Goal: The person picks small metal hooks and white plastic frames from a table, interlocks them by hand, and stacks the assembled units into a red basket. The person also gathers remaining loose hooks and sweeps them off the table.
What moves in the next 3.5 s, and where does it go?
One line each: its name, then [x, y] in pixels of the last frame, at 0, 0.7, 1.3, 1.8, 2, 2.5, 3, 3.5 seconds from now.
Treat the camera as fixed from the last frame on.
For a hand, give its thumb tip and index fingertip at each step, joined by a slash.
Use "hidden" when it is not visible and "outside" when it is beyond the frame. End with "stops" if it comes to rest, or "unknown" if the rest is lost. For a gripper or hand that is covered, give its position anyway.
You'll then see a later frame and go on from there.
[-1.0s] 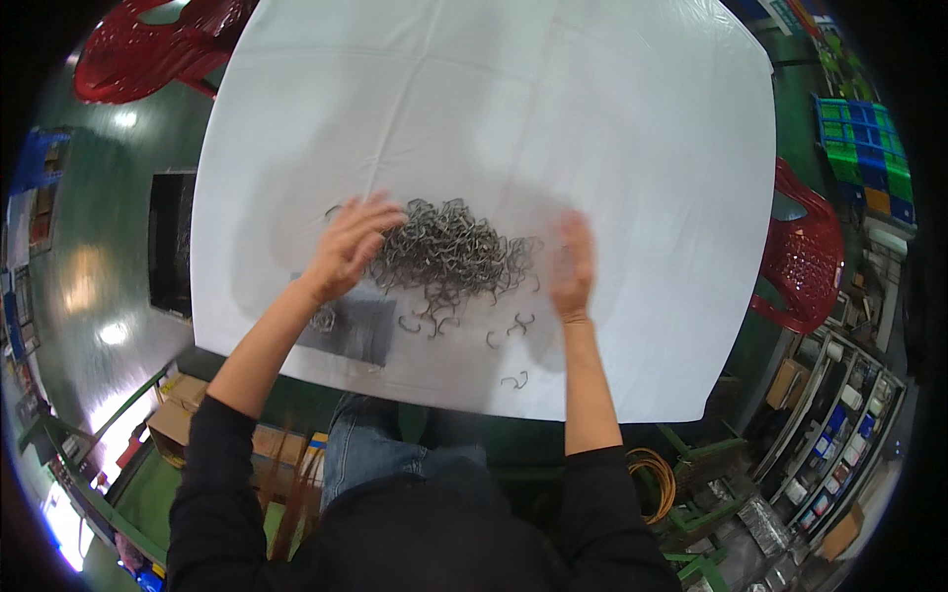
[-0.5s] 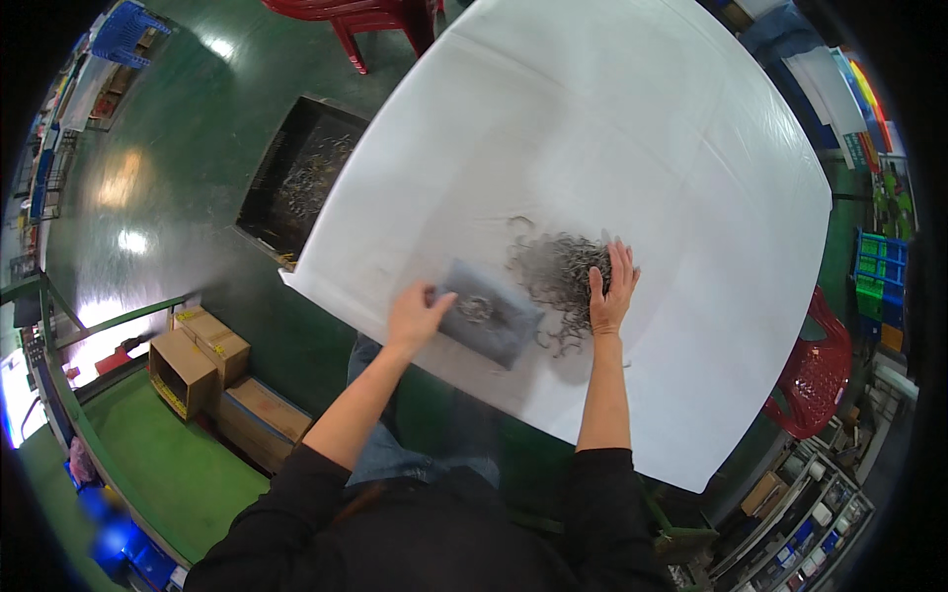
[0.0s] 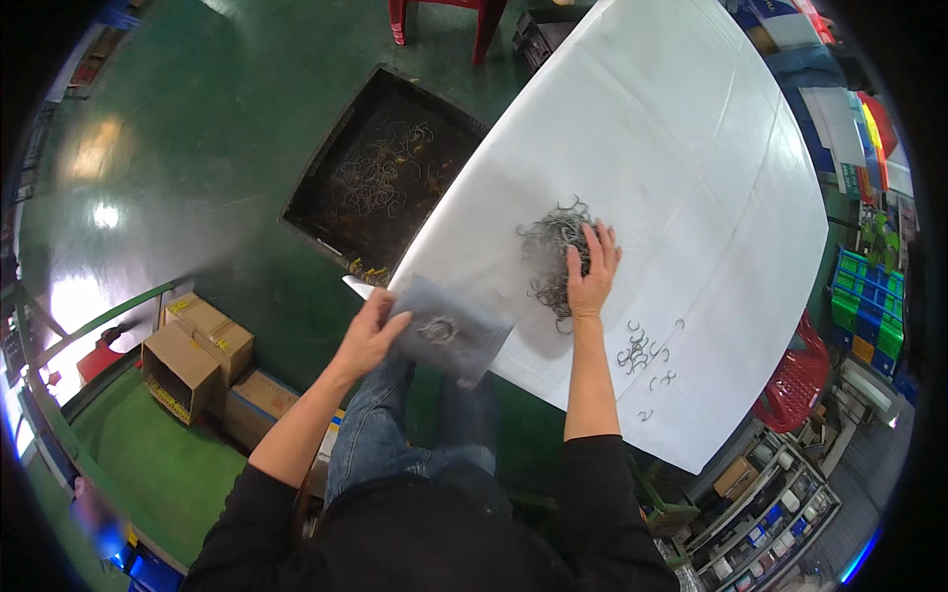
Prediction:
gray fabric pad with worn center: [449, 332] [391, 386] [467, 420] [434, 421] [404, 404] [372, 401] [373, 421] [394, 422]
large pile of metal hooks: [558, 255] [420, 171] stops
small bunch of metal hooks: [644, 357] [644, 357] [623, 340] [617, 301] [544, 244] hidden hidden hidden
white tablecloth: [652, 215] [652, 215] [652, 215] [652, 215] [652, 215] [652, 215] [609, 272] [613, 264]
left hand: [409, 317]/[404, 308] [360, 350]/[356, 340] [456, 385]/[451, 375] [408, 389]/[402, 380] [368, 373]/[362, 366] [335, 371]/[331, 363] [342, 390]/[340, 382] [362, 394]/[359, 387]
right hand: [572, 248]/[586, 228] [452, 205]/[473, 176] [660, 323]/[680, 320] [601, 301]/[624, 286] [525, 250]/[548, 226] [530, 232]/[544, 208] [665, 354]/[673, 360] [671, 359]/[680, 355]

